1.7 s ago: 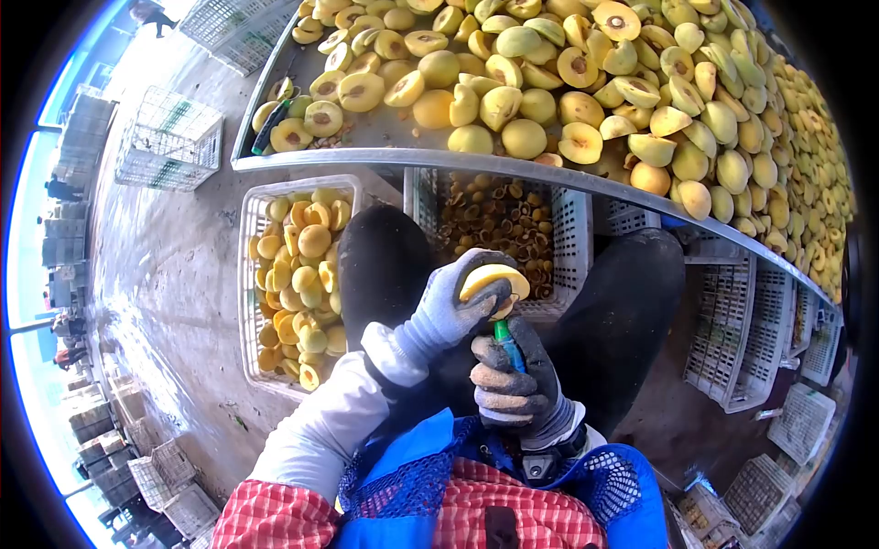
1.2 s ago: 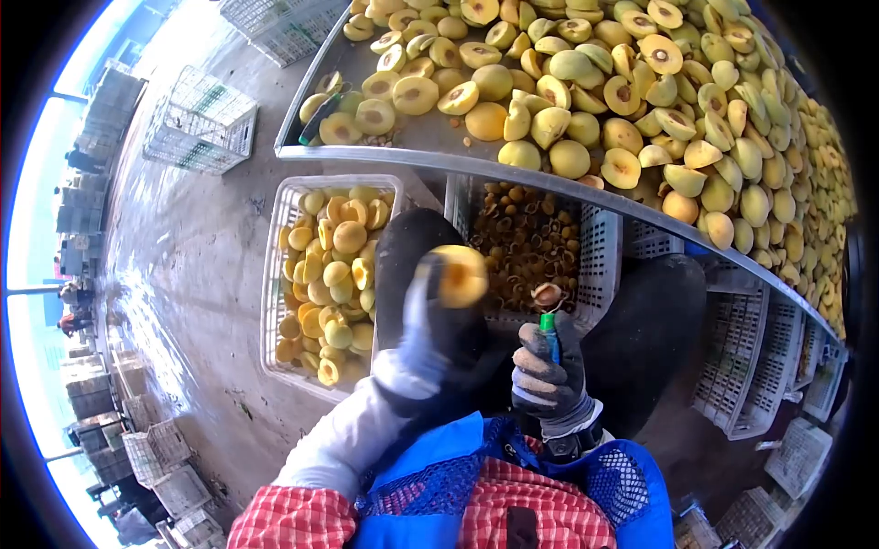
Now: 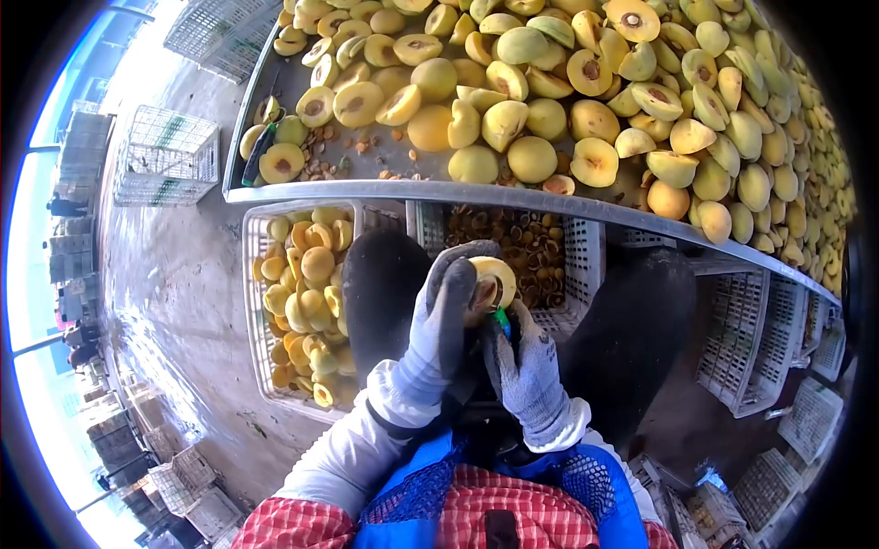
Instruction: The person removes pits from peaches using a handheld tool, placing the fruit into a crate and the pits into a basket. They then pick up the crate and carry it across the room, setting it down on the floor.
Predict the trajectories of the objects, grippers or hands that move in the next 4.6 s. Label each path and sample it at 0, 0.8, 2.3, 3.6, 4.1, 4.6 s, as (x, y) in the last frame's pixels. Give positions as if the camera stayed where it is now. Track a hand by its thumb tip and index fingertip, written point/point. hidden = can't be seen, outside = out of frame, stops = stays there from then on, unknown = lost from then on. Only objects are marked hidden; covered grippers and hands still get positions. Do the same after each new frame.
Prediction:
green-handled pitting tool: (501, 317) (514, 365) (514, 380) (513, 296) (499, 326) (505, 396)
yellow peach half: (488, 284) (497, 340) (452, 341) hidden hidden hidden
yellow peach half: (282, 162) (282, 162) (282, 162) (344, 164) (467, 292) (495, 333)
peach pit: (486, 291) (506, 350) (518, 354) hidden hidden hidden
peach pit: (282, 165) (282, 165) (282, 165) hidden (483, 302) (504, 357)
left hand: (459, 262)/(483, 252) (499, 316)/(506, 302) (435, 320)/(467, 306) (353, 153)/(352, 140) (462, 273)/(475, 255) (475, 320)/(490, 318)
right hand: (488, 327)/(494, 310) (499, 382)/(497, 353) (537, 368)/(513, 409) (508, 310)/(498, 309) (482, 341)/(494, 322) (525, 379)/(507, 434)

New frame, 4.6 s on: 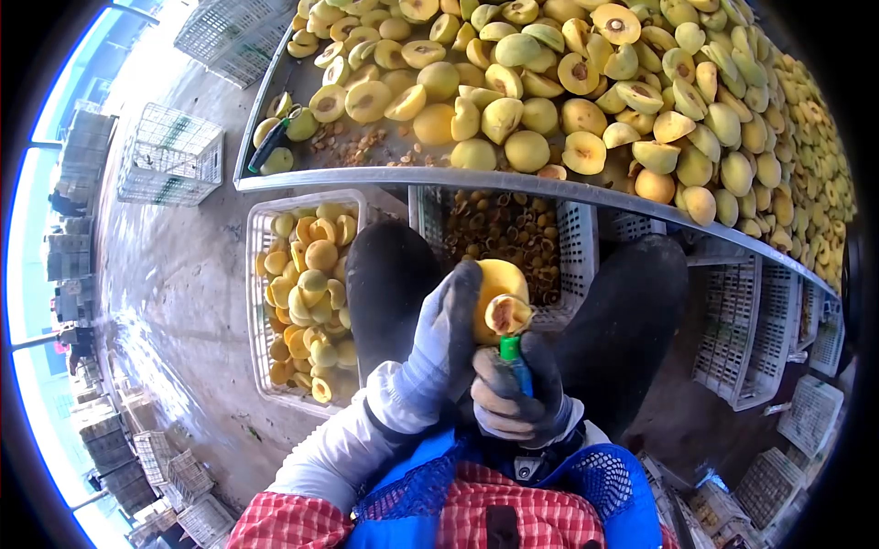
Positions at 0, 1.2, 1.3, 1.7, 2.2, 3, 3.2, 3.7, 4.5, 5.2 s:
green-handled pitting tool: (510, 349) (502, 258) (507, 255) (550, 229) (495, 304) (517, 318) (523, 317) (523, 317) (509, 347) (501, 354)
yellow peach half: (405, 103) (422, 148) (432, 147) (505, 229) (490, 256) (491, 283) (499, 286) (507, 285) (506, 300) (481, 301)
peach pit: hidden hidden hidden hidden hidden (505, 293) (516, 294) (524, 295) (514, 311) (500, 321)
left hand: (478, 281)/(492, 284) (413, 138)/(384, 126) (439, 159)/(412, 133) (501, 259)/(525, 208) (485, 249)/(486, 237) (493, 268)/(496, 262) (501, 274)/(493, 257) (511, 275)/(498, 251) (510, 294)/(516, 277) (461, 285)/(479, 287)
right hand: (528, 332)/(513, 387) (490, 263)/(480, 269) (498, 255)/(486, 270) (520, 243)/(517, 226) (490, 308)/(495, 268) (506, 326)/(508, 310) (519, 334)/(517, 312) (507, 346)/(518, 318) (521, 333)/(514, 375) (520, 336)/(496, 385)

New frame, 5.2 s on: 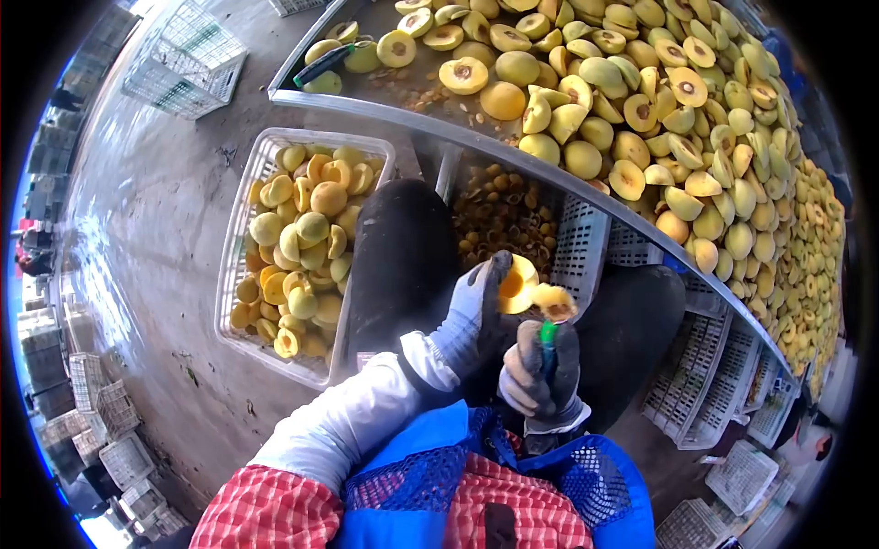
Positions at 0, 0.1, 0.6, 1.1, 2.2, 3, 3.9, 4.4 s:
green-handled pitting tool: (548, 334) (561, 314) (523, 307) (518, 304) (536, 299) (585, 261) (555, 313) (546, 298)
yellow peach half: (514, 283) (500, 274) (301, 231) hidden hidden hidden hidden hidden
yellow-green peach half: (536, 114) (536, 114) (536, 114) (536, 114) (536, 114) (568, 193) (549, 268) (403, 237)
peach pit: (554, 302) (565, 286) (521, 282) (520, 278) (540, 269) hidden hidden hidden
left hand: (509, 260)/(517, 268) (492, 250)/(501, 257) (326, 255)/(321, 219) (269, 329)/(257, 311) (298, 329)/(277, 301) (559, 208)/(593, 182) (565, 258)/(568, 243) (415, 232)/(401, 213)
right hand: (568, 320)/(538, 364) (577, 308)/(553, 337) (540, 298)/(509, 315) (531, 291)/(510, 315) (546, 286)/(522, 309) (596, 269)/(559, 266) (561, 312)/(536, 325) (552, 293)/(546, 311)

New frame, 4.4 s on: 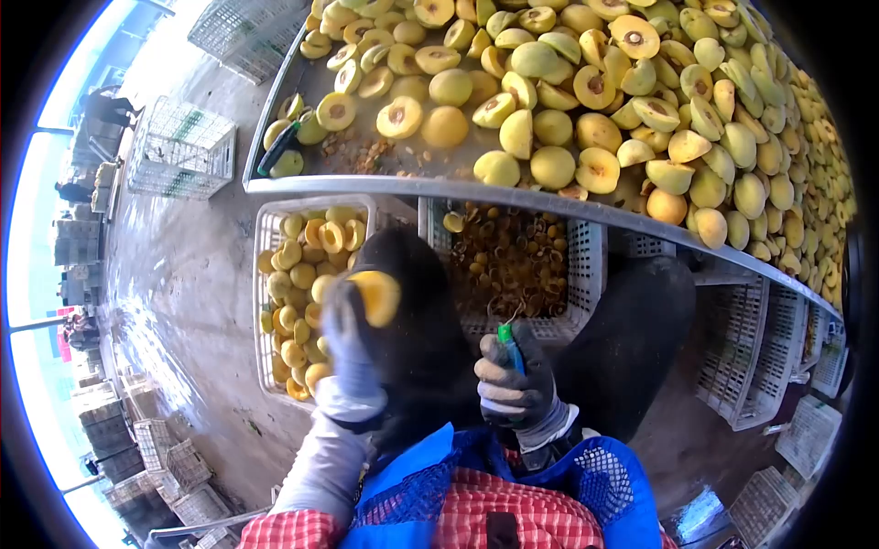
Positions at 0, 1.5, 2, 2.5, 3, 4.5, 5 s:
green-handled pitting tool: (505, 334) (535, 337) (533, 345) (528, 343) (519, 358) (517, 374) (516, 352)
yellow-green peach half: (496, 170) (516, 301) (517, 312) (508, 313) (500, 320) (516, 323) (327, 298)
peach pit: hidden (532, 313) (529, 320) (517, 321) (513, 333) (520, 335) (512, 324)
left hand: (374, 295)/(359, 279) (526, 279)/(532, 264) (519, 291)/(529, 278) (501, 306)/(514, 289) (499, 311)/(505, 292) (512, 313)/(522, 299) (325, 294)/(322, 278)
right hand: (518, 324)/(501, 351) (522, 350)/(526, 333) (521, 357)/(525, 336) (515, 356)/(522, 327) (507, 368)/(511, 343) (518, 364)/(491, 387) (531, 342)/(507, 377)

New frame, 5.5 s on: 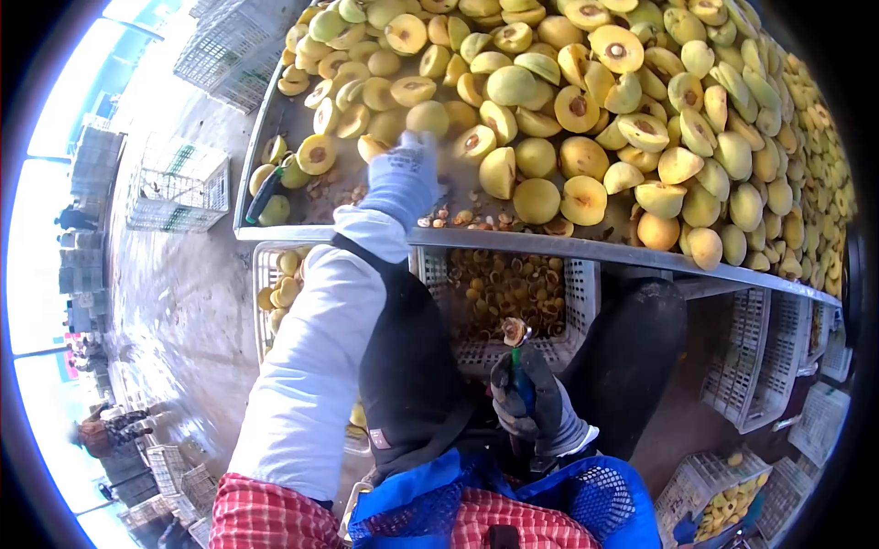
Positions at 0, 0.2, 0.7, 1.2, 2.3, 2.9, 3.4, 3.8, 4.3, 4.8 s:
green-handled pitting tool: (516, 357) (507, 345) (508, 342) (493, 376) (507, 390) (515, 397) (497, 426) (494, 396) (491, 362) (509, 330)
orange-yellow peach half: (423, 162) (425, 168) (456, 321) (470, 349) (492, 361) (500, 369) (494, 376) (341, 335) hidden hidden
yellow peach half: (374, 147) (374, 147) (374, 147) (374, 147) (374, 147) (374, 147) (374, 147) (374, 147) (358, 148) (459, 304)
peach pit: (514, 331) (503, 318) (553, 301) hidden hidden hidden hidden hidden hidden hidden
peach pit: hidden hidden (457, 325) (473, 356) (499, 367) (498, 376) (497, 384) (488, 374) (481, 342) (529, 321)
left hand: (437, 187)/(420, 142) (434, 195)/(416, 143) (433, 323)/(458, 282) (450, 333)/(471, 317) (483, 351)/(498, 343) (506, 367)/(507, 342) (479, 362)/(501, 364) (339, 333)/(333, 316) (373, 156)/(349, 135) (458, 296)/(456, 270)
right hand: (529, 350)/(499, 384) (523, 337)/(490, 371) (494, 358)/(488, 357) (483, 388)/(491, 368) (499, 400)/(499, 389) (505, 408)/(489, 402) (512, 418)/(494, 449) (508, 384)/(492, 420) (485, 363)/(477, 385) (493, 357)/(499, 334)

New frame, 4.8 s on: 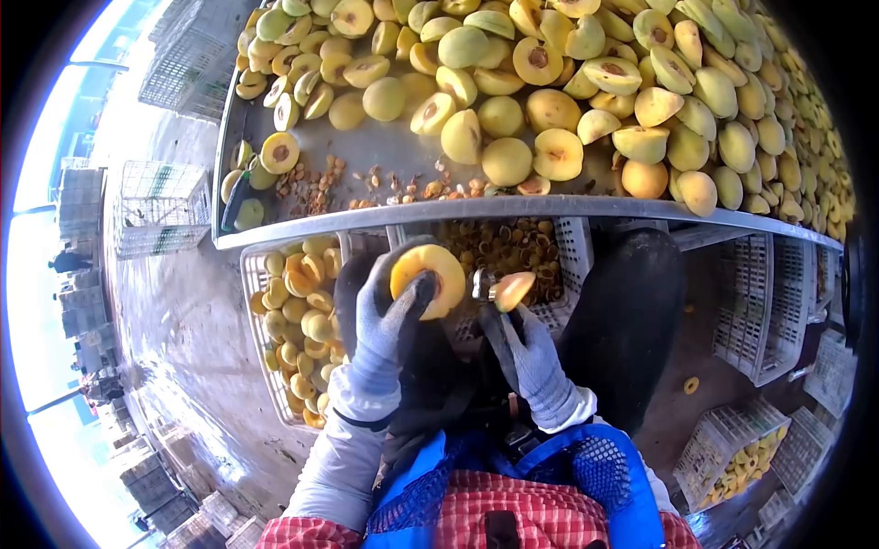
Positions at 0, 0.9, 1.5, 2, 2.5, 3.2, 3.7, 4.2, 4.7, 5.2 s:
green-handled pitting tool: (492, 302) (493, 365) (489, 383) (500, 322) (501, 342) (527, 350) (500, 381) (505, 376) (501, 398) (489, 400)
yellow peach half: (427, 281) (471, 343) (315, 324) hidden hidden hidden hidden hidden hidden hidden
yellow-green peach half: (461, 137) (461, 137) (461, 137) (469, 131) (473, 303) (468, 340) (474, 347) (485, 344) (489, 335) (490, 338)
left hand: (427, 273)/(425, 245) (472, 337)/(477, 308) (317, 321)/(311, 301) (487, 146)/(461, 110) (471, 284)/(466, 255) (462, 331)/(471, 314) (459, 352)/(454, 318) (475, 353)/(467, 315) (501, 349)/(490, 305) (497, 359)/(490, 325)
right hand: (479, 333)/(482, 308) (486, 374)/(470, 383) (499, 366)/(483, 410) (509, 334)/(488, 369) (490, 357)/(496, 327) (501, 368)/(510, 354) (488, 394)/(490, 367) (495, 390)/(490, 369) (505, 374)/(499, 421) (499, 374)/(488, 420)

